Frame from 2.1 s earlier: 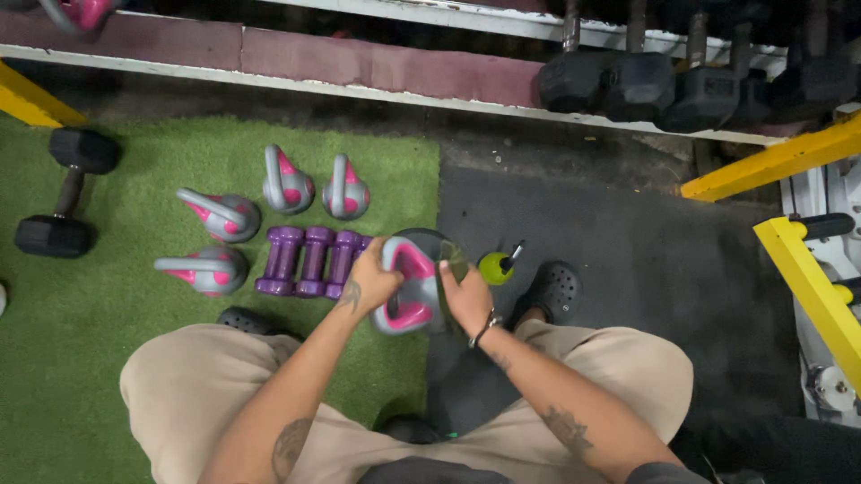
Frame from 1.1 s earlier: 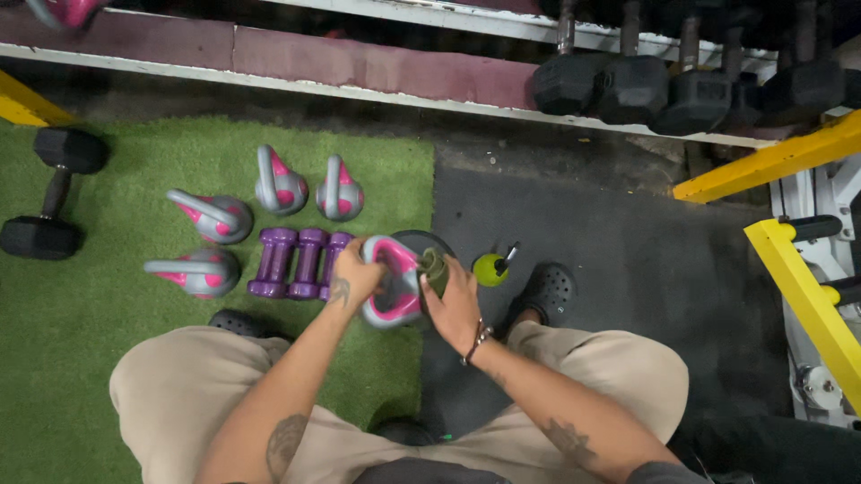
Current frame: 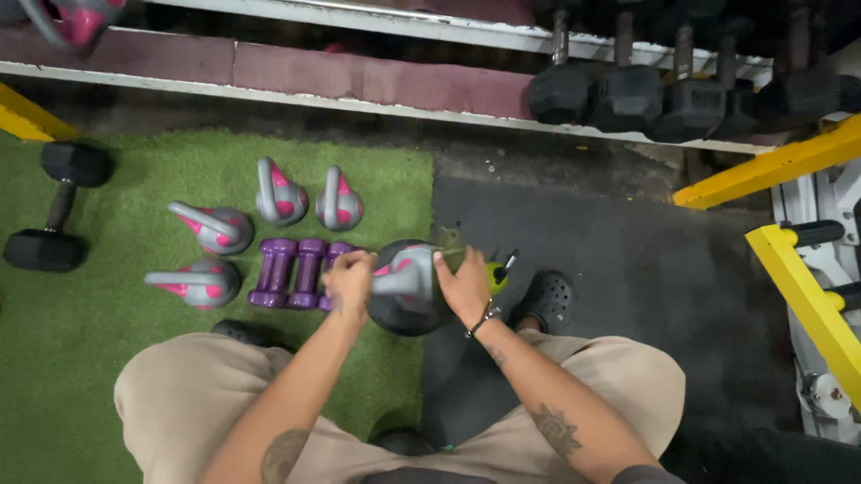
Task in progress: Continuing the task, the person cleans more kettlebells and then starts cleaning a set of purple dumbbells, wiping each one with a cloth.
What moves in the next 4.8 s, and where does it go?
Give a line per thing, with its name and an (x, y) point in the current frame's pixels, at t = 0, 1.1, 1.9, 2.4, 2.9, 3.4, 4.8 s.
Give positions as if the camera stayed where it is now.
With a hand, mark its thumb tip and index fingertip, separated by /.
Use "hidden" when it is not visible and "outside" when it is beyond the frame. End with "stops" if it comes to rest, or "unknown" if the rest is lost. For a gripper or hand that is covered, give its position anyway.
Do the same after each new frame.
gray and pink kettlebell: (408, 277) (394, 286) (392, 289) (396, 291) (413, 290) (409, 289) (420, 291)
olive green cloth: (451, 249) (418, 275) (414, 276) (416, 272) (443, 256) (450, 278) (457, 262)
left hand: (372, 256)/(371, 262) (388, 286)/(400, 263) (388, 289)/(402, 267) (390, 284)/(397, 266) (388, 302)/(410, 286) (385, 296)/(408, 281) (397, 298)/(411, 259)
right hand: (432, 257)/(455, 250) (403, 287)/(415, 259) (409, 292)/(415, 261) (407, 286)/(416, 258) (425, 262)/(443, 274) (436, 280)/(451, 278) (441, 266)/(455, 275)

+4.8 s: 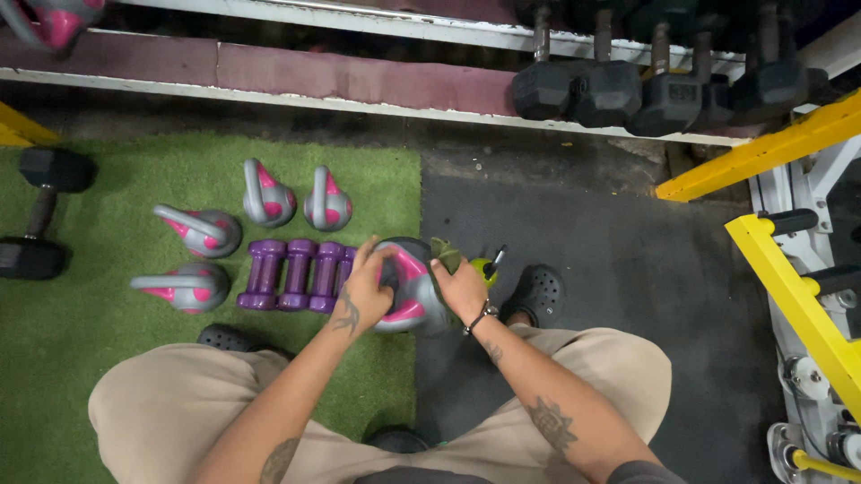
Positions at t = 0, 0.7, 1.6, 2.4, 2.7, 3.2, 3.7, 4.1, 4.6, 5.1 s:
gray and pink kettlebell: (410, 286) (406, 292) (416, 286) (414, 308) (399, 297) (395, 297) (411, 313) (397, 312) (390, 302) (391, 301)
olive green cloth: (447, 257) (436, 268) (469, 266) (438, 259) (430, 266) (425, 268) (436, 270) (439, 293) (414, 283) (426, 264)
left hand: (388, 293)/(401, 254) (400, 284)/(386, 279) (402, 283)/(392, 276) (394, 278)/(385, 302) (377, 267)/(381, 280) (369, 260)/(374, 272) (398, 279)/(402, 252) (393, 301)/(358, 257) (372, 246)/(382, 278) (381, 254)/(380, 284)
right hand: (431, 261)/(445, 270) (418, 271)/(434, 276) (455, 257)/(461, 264) (428, 262)/(438, 278) (415, 269)/(423, 277) (410, 273)/(421, 267) (424, 276)/(434, 290) (417, 280)/(433, 294) (412, 290)/(415, 260) (405, 269)/(416, 274)

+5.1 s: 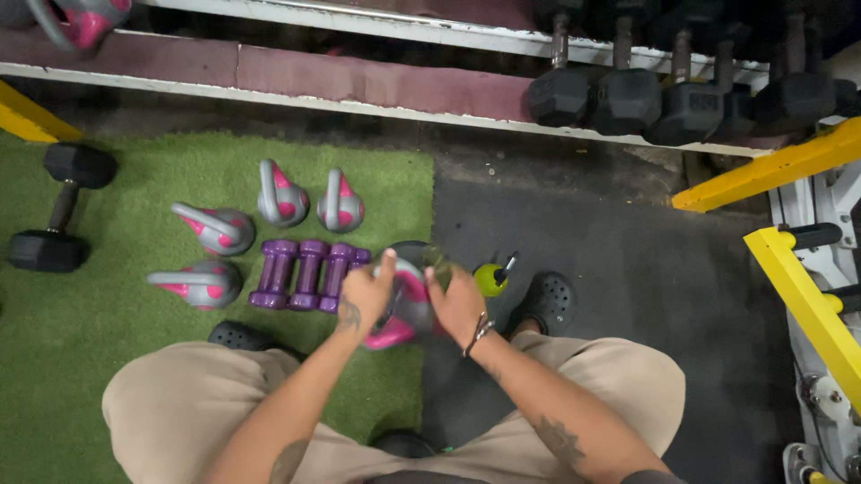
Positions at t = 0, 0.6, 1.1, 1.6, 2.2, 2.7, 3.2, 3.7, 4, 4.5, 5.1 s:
gray and pink kettlebell: (402, 305) (415, 308) (411, 306) (400, 303) (413, 305) (407, 307) (420, 344) (413, 287) (400, 285) (401, 298) (409, 295)
olive green cloth: (439, 269) (443, 263) (440, 265) (430, 284) (450, 273) (440, 285) (454, 335) (464, 267) (447, 269) (444, 281) (447, 273)
left hand: (394, 258)/(391, 287) (400, 261)/(393, 282) (397, 260)/(394, 286) (393, 255)/(390, 277) (402, 262)/(396, 279) (401, 262)/(398, 282) (415, 290)/(410, 308) (399, 261)/(398, 256) (382, 257)/(361, 254) (396, 262)/(385, 261) (403, 268)/(392, 258)
right hand: (417, 273)/(428, 279) (428, 268)/(441, 273) (433, 277)/(445, 265) (421, 292)/(433, 282) (438, 277)/(447, 286) (429, 285)/(439, 289) (436, 303)/(443, 315) (450, 264)/(457, 266) (434, 273)/(441, 267) (431, 271)/(439, 274) (433, 267)/(441, 280)

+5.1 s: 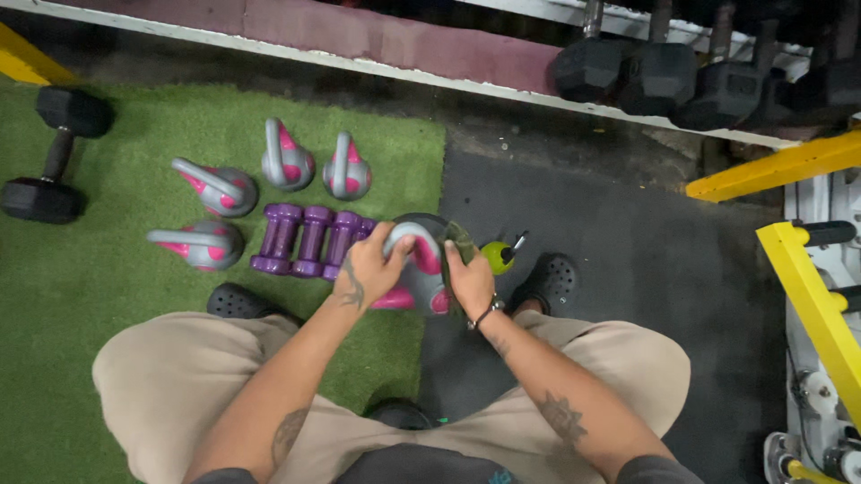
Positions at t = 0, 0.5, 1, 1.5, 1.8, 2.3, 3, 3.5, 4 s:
gray and pink kettlebell: (417, 270) (409, 264) (407, 256) (416, 255) (424, 271) (417, 274) (406, 261) (410, 253) (420, 247)
left hand: (414, 242)/(403, 231) (408, 236)/(395, 224) (398, 223)/(384, 221) (403, 228)/(396, 225) (415, 259)/(410, 250) (395, 238)/(365, 234) (392, 220)/(378, 231) (397, 210)/(388, 233) (424, 222)/(405, 232)
right hand: (443, 243)/(450, 256) (432, 250)/(440, 256) (442, 251)/(452, 243) (446, 246)/(450, 255) (450, 238)/(452, 259) (453, 245)/(454, 261) (449, 237)/(457, 240) (444, 242)/(458, 241) (438, 237)/(439, 235)

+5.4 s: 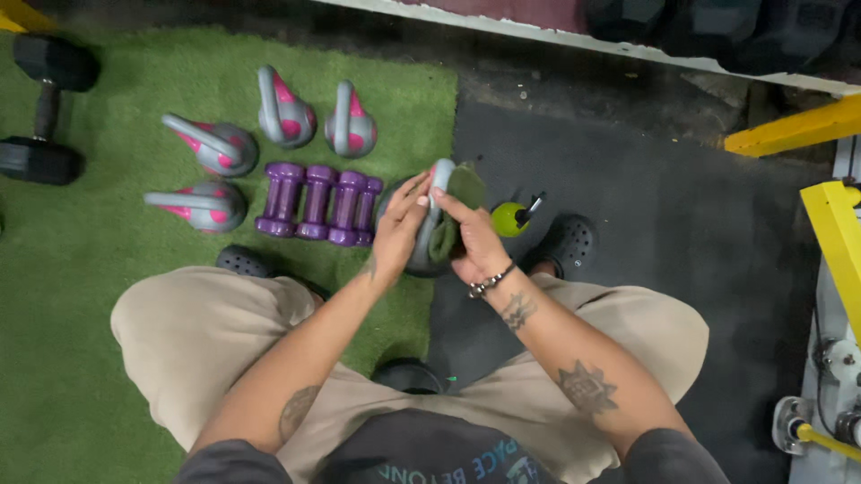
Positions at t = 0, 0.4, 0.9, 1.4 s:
gray and pink kettlebell: (430, 219) (427, 217) (409, 229) (421, 232)
olive green cloth: (457, 206) (428, 220) (415, 197) (414, 222)
left hand: (426, 198)/(432, 171) (402, 218)/(412, 174) (412, 242)/(399, 196) (414, 239)/(407, 225)
right hand: (435, 191)/(432, 186) (420, 208)/(419, 202) (421, 230)/(432, 195) (438, 226)/(422, 204)

